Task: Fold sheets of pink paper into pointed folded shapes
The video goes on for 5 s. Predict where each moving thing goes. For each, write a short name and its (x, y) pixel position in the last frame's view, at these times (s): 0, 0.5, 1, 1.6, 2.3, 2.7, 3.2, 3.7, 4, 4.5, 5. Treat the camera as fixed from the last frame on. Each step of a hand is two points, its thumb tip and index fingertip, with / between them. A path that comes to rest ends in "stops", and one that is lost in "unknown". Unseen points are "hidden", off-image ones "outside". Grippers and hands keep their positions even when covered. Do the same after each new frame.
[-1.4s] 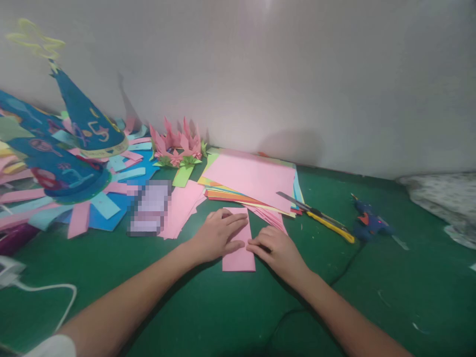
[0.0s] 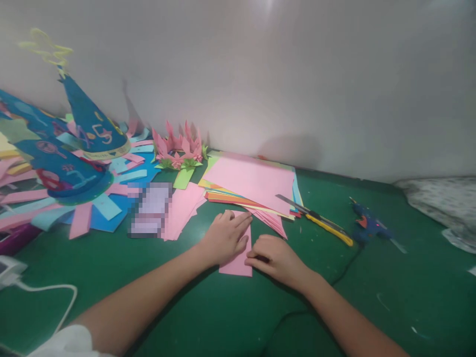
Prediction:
folded pink paper: (237, 248) (237, 248) (238, 252) (239, 239) (246, 247) (257, 251) (255, 240) (254, 241) (254, 241) (253, 242) (251, 250)
left hand: (247, 236)/(253, 219) (246, 235)/(249, 217) (233, 221)/(238, 213) (243, 230)/(242, 219) (248, 229)/(241, 227) (250, 240)/(250, 230) (249, 231)/(244, 226) (250, 232)/(246, 227) (250, 231)/(242, 230) (249, 230)/(241, 231) (243, 235)/(235, 234)
right hand: (245, 261)/(250, 263) (247, 293)/(255, 274) (258, 240)/(244, 237) (254, 238)/(257, 250) (258, 232)/(261, 239) (262, 228)/(265, 233) (257, 232)/(255, 233) (258, 232)/(256, 235) (258, 233)/(256, 235) (257, 233)/(257, 237) (260, 230)/(261, 244)

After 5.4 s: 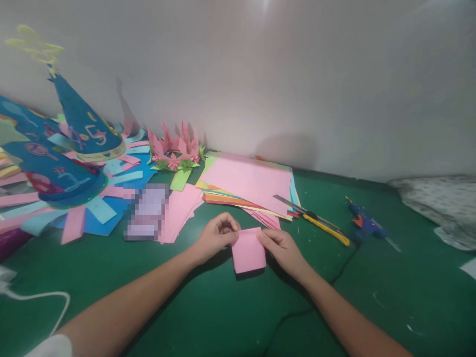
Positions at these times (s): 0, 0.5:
left hand: (241, 238)/(236, 232) (230, 245)/(253, 235)

